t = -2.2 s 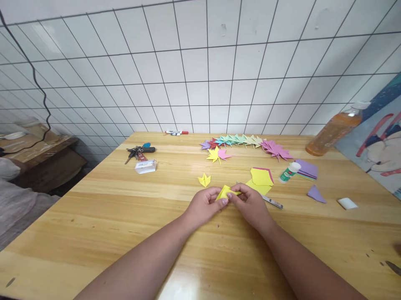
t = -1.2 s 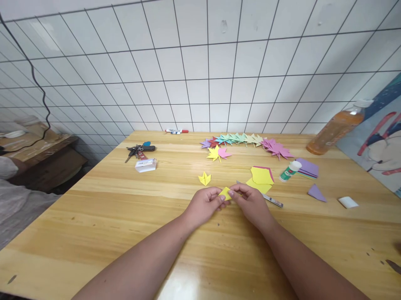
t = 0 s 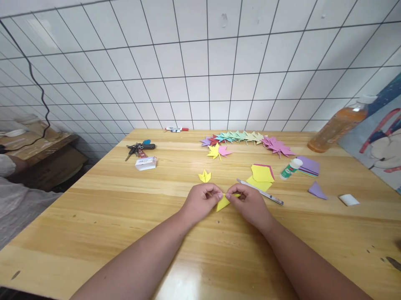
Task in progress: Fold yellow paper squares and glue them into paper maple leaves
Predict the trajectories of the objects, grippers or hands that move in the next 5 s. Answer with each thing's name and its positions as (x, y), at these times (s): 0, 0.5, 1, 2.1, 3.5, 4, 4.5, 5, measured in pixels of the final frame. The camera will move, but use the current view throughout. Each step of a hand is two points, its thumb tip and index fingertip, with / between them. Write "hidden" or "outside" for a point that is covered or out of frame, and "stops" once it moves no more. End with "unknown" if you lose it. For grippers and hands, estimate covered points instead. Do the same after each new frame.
yellow paper square being folded: (224, 202) (226, 197) (231, 197) (229, 200) (211, 195) (215, 195) (213, 194) (224, 189)
left hand: (222, 194)/(223, 198) (222, 192)/(221, 196) (220, 187)/(223, 198) (224, 197)/(223, 203) (205, 177)/(204, 184) (210, 178)/(208, 185) (210, 178)/(207, 188) (226, 194)/(223, 196)
right hand: (227, 195)/(227, 199) (236, 182)/(230, 180) (231, 187)/(233, 194) (231, 188)/(228, 193) (224, 199)/(227, 208) (227, 192)/(225, 197) (228, 203)/(218, 194) (229, 191)/(228, 193)

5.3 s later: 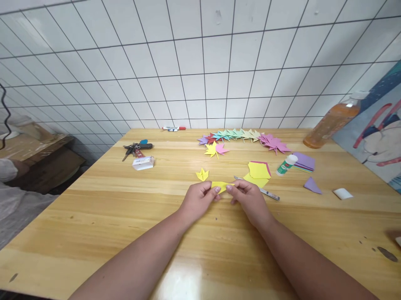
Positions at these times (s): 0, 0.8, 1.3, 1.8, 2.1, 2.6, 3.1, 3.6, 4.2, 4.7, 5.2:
yellow paper square being folded: (220, 187) (219, 186) (218, 187) (214, 184) (218, 185) (225, 180) (229, 178) (228, 182) (220, 183) stops
left hand: (220, 188)/(218, 198) (221, 190)/(220, 196) (223, 193)/(223, 194) (220, 190)/(218, 194) (224, 192)/(224, 193) (223, 189)/(221, 195) (225, 191)/(223, 193) (224, 195)/(224, 185) (225, 192)/(224, 193) (224, 193)/(223, 196) (225, 194)/(225, 197)
right hand: (226, 186)/(228, 191) (235, 179)/(227, 183) (223, 192)/(227, 196) (239, 178)/(237, 182) (222, 192)/(226, 196) (230, 183)/(234, 189) (235, 180)/(239, 187) (230, 184)/(234, 191) (221, 191)/(224, 194) (235, 181)/(233, 176) (228, 190)/(220, 180)

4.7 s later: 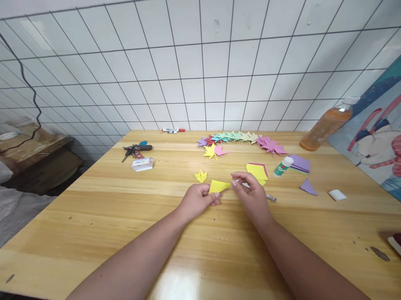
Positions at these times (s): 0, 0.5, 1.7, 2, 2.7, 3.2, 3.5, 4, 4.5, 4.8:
yellow paper square being folded: (217, 187) (217, 187) (220, 188) (220, 189) (220, 186) (222, 183) (225, 185) stops
left hand: (222, 194)/(221, 197) (223, 195)/(223, 198) (220, 191)/(223, 190) (217, 184)/(220, 194) (218, 186)/(217, 182) (221, 189)/(218, 186) (220, 188)/(221, 189) (224, 194)/(223, 198) (223, 195)/(223, 194) (217, 188)/(220, 187)
right hand: (233, 182)/(231, 177) (226, 191)/(218, 181) (231, 192)/(226, 191) (229, 194)/(223, 191) (230, 195)/(219, 190) (222, 191)/(220, 191) (224, 187)/(225, 190) (226, 186)/(227, 189) stops

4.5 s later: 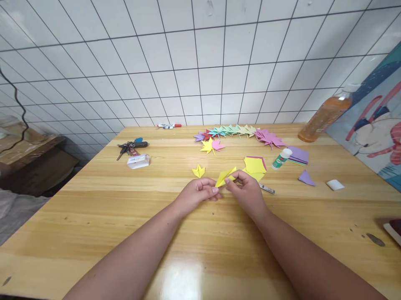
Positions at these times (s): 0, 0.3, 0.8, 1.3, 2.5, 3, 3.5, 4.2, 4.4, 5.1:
yellow paper square being folded: (224, 177) (224, 177) (220, 174) (223, 178) (219, 178) (219, 179) (221, 181) (230, 171) (227, 174) (224, 184)
left hand: (220, 190)/(221, 189) (214, 183)/(218, 182) (220, 185)/(218, 190) (221, 187)/(219, 191) (219, 187)/(219, 188) (217, 187)/(215, 192) (218, 189)/(216, 195) (213, 177)/(213, 182) (217, 182)/(217, 184) (218, 184)/(217, 185)
right hand: (225, 180)/(227, 183) (226, 180)/(228, 182) (222, 183)/(227, 165) (219, 185)/(217, 182) (221, 183)/(226, 190) (219, 185)/(218, 187) (220, 184)/(221, 185) (230, 173)/(230, 176) (226, 176)/(226, 178) (222, 184)/(225, 185)

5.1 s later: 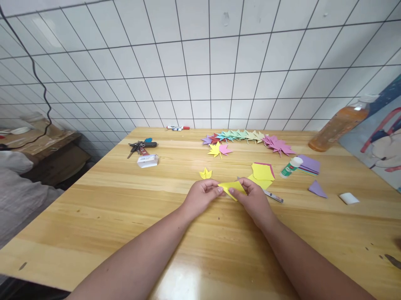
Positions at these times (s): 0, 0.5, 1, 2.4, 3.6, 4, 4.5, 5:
yellow paper square being folded: (231, 188) (230, 196) (229, 197) (230, 196) (230, 195) (229, 197) (229, 197) (230, 191)
left hand: (226, 188)/(224, 189) (224, 190)/(225, 193) (224, 188)/(223, 197) (225, 191)/(224, 197) (223, 192)/(224, 196) (224, 192)/(224, 196) (221, 191)/(221, 194) (220, 188)/(221, 192)
right hand: (230, 188)/(232, 189) (231, 192)/(224, 189) (232, 193)/(224, 192) (229, 189)/(224, 192) (229, 192)/(226, 193) (231, 190)/(227, 193) (231, 188)/(229, 192) (230, 188)/(227, 186)

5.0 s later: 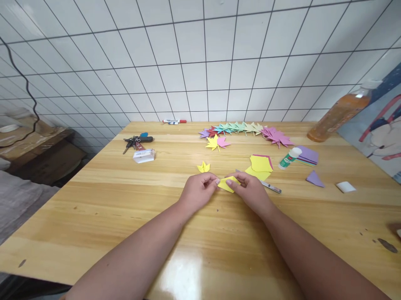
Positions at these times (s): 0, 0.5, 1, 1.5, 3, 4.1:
yellow paper square being folded: (227, 184) (226, 188) (228, 186) (230, 183) (228, 175) (224, 188)
left hand: (218, 181)/(219, 185) (219, 184)/(221, 187) (218, 183)/(219, 188) (218, 177)/(219, 186) (227, 186)/(221, 186) (222, 182)/(220, 179)

